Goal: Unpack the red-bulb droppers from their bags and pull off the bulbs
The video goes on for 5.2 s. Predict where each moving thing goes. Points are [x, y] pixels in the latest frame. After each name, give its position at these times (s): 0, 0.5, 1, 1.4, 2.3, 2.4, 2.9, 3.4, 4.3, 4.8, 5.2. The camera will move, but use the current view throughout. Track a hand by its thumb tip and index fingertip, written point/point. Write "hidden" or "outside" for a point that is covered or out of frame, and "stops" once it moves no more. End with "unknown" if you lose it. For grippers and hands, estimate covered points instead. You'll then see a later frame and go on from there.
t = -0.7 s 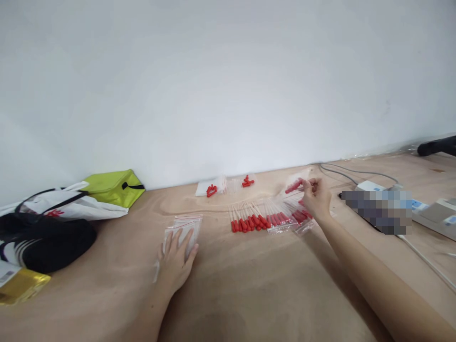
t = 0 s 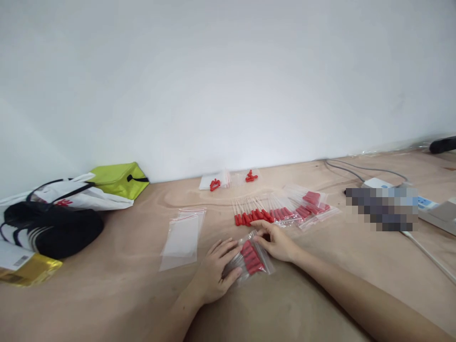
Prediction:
left hand: [238, 270]/[244, 248] [243, 250]/[251, 241] [253, 244]/[255, 247] [249, 243]/[253, 245] [248, 244]/[252, 251] [245, 243]/[253, 246] [241, 274]/[248, 244] [242, 272]/[246, 244] [241, 269]/[245, 242] [239, 270]/[244, 243] [239, 269]/[245, 246]
right hand: [255, 239]/[251, 229] [255, 252]/[256, 231] [253, 252]/[256, 238] [262, 245]/[255, 248] unknown

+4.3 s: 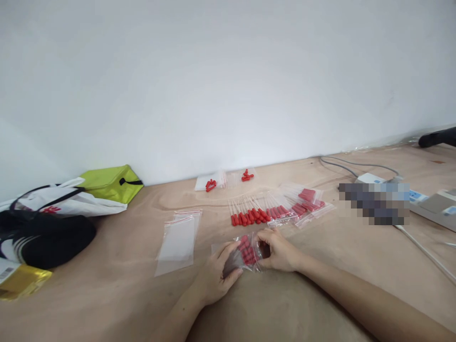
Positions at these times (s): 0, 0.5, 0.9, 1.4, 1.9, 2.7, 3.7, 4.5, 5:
bunch of red-bulb droppers: hidden hidden [249, 252] [258, 244] [267, 239] [225, 214] [224, 221] stops
pair of red-bulb droppers: hidden hidden hidden hidden [242, 246] [242, 246] [242, 246] [246, 251] [273, 227]
left hand: [238, 270]/[242, 243] [236, 271]/[241, 244] [236, 270]/[242, 247] [236, 270]/[241, 250] [236, 270]/[241, 251] [215, 212]/[217, 210] [224, 231]/[221, 220] [234, 267]/[240, 242] [235, 268]/[240, 251]
right hand: [257, 266]/[255, 252] [256, 266]/[249, 246] [253, 264]/[249, 253] [262, 253]/[260, 245] [272, 250]/[265, 237] [224, 219]/[217, 216] [254, 248]/[254, 242] [252, 256]/[250, 249] [278, 230]/[278, 223]

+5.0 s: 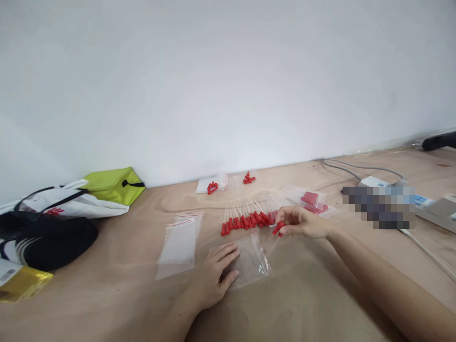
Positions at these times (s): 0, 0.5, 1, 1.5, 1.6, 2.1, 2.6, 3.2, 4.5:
clear zip bag: [244, 262] [240, 268] [183, 240] [179, 241] stops
clear zip bag: [276, 209] [276, 209] [276, 209] [276, 209] [276, 209] [280, 211] [253, 264] [241, 261] [238, 265]
pair of red-bulb droppers: [276, 231] [255, 203] [235, 219] hidden hidden hidden hidden hidden hidden
left hand: [237, 273]/[242, 255] [225, 258]/[222, 259] [172, 241]/[162, 243] [202, 242]/[200, 237] [219, 242]/[220, 235] [233, 242]/[233, 230] [211, 247]/[215, 235] [244, 259]/[249, 243] [250, 248]/[253, 250]
right hand: [280, 234]/[280, 227] [257, 208]/[256, 204] [239, 223]/[235, 222] [278, 213]/[279, 211] [285, 209]/[291, 208] [287, 206]/[293, 212] [252, 244]/[258, 241] [254, 256]/[255, 234] [258, 254]/[253, 258]

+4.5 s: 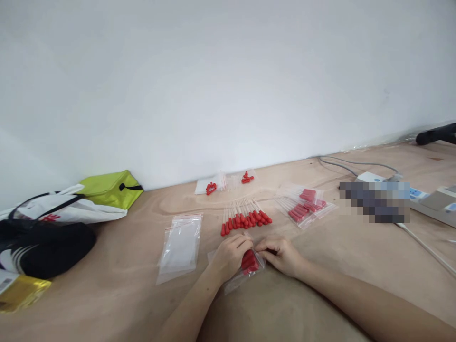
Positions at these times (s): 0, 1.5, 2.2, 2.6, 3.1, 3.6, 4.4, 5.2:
clear zip bag: [239, 265] [242, 263] [243, 263] [243, 262] [243, 259] stops
small bunch of red-bulb droppers: hidden hidden [255, 261] [260, 258] [282, 226] [275, 209] [271, 215] [271, 215]
left hand: [250, 248]/[254, 249] [234, 282]/[238, 253] [238, 277]/[242, 254] [238, 276]/[243, 255] [236, 276]/[240, 253] [236, 275]/[241, 253] stops
right hand: [258, 253]/[254, 257] [258, 253]/[255, 255] [262, 276]/[257, 260] [262, 268]/[260, 261] [286, 227]/[285, 224] [272, 214]/[273, 209] [260, 263]/[256, 250] [261, 265]/[258, 254]

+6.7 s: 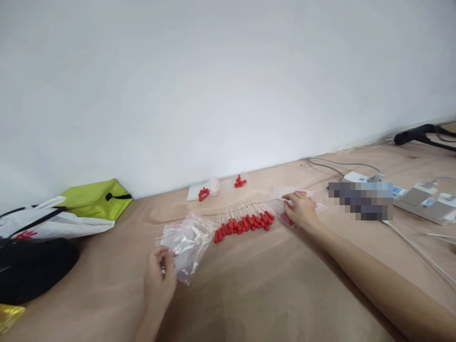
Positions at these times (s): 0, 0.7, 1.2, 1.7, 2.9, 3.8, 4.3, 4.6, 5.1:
clear zip bag: [188, 245] [169, 254] [167, 269] stops
clear zip bag: [294, 196] [294, 195] [264, 212] [249, 283] [241, 287] [243, 282] [242, 269] [240, 268] [237, 269]
left hand: [172, 254]/[171, 251] [181, 257]/[180, 245] [193, 260]/[192, 246] [246, 261]/[251, 246] [245, 251]/[252, 256] [251, 265]/[256, 264] [238, 289]/[247, 261] [238, 284]/[245, 263] [237, 280]/[245, 262]
right hand: [287, 204]/[283, 200] [302, 193]/[306, 191] [286, 205]/[284, 197] [257, 257]/[253, 236] [261, 264]/[255, 267] [265, 266]/[265, 271] [258, 267]/[255, 267] [258, 282]/[253, 266] [257, 277]/[251, 266]

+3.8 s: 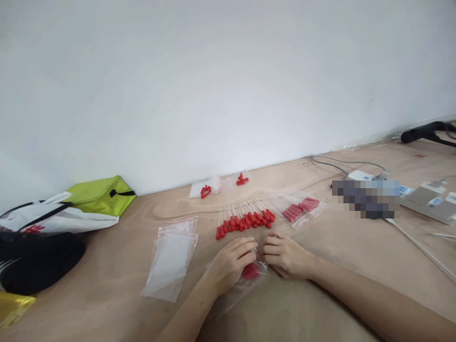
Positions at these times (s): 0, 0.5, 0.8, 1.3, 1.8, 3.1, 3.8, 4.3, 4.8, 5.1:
clear zip bag: [244, 277] [243, 265] [241, 264] [239, 264] [238, 266] [234, 273] stops
bunch of red-bulb droppers: hidden hidden hidden [249, 266] [254, 264] [242, 209] [228, 226] stops
left hand: [252, 261]/[257, 261] [239, 284]/[248, 257] [239, 279]/[247, 259] [239, 276]/[246, 258] [236, 277]/[245, 259] [219, 235]/[214, 222] [222, 238]/[220, 222] [221, 234]/[222, 223] [223, 234]/[219, 222] [223, 235]/[226, 223]
right hand: [266, 263]/[266, 267] [259, 264]/[256, 263] [259, 278]/[254, 262] [258, 273]/[252, 262] [265, 271]/[261, 264] [245, 215]/[245, 208] [229, 229]/[236, 229] [257, 249]/[257, 251] [251, 264]/[253, 257] [253, 263]/[250, 258]

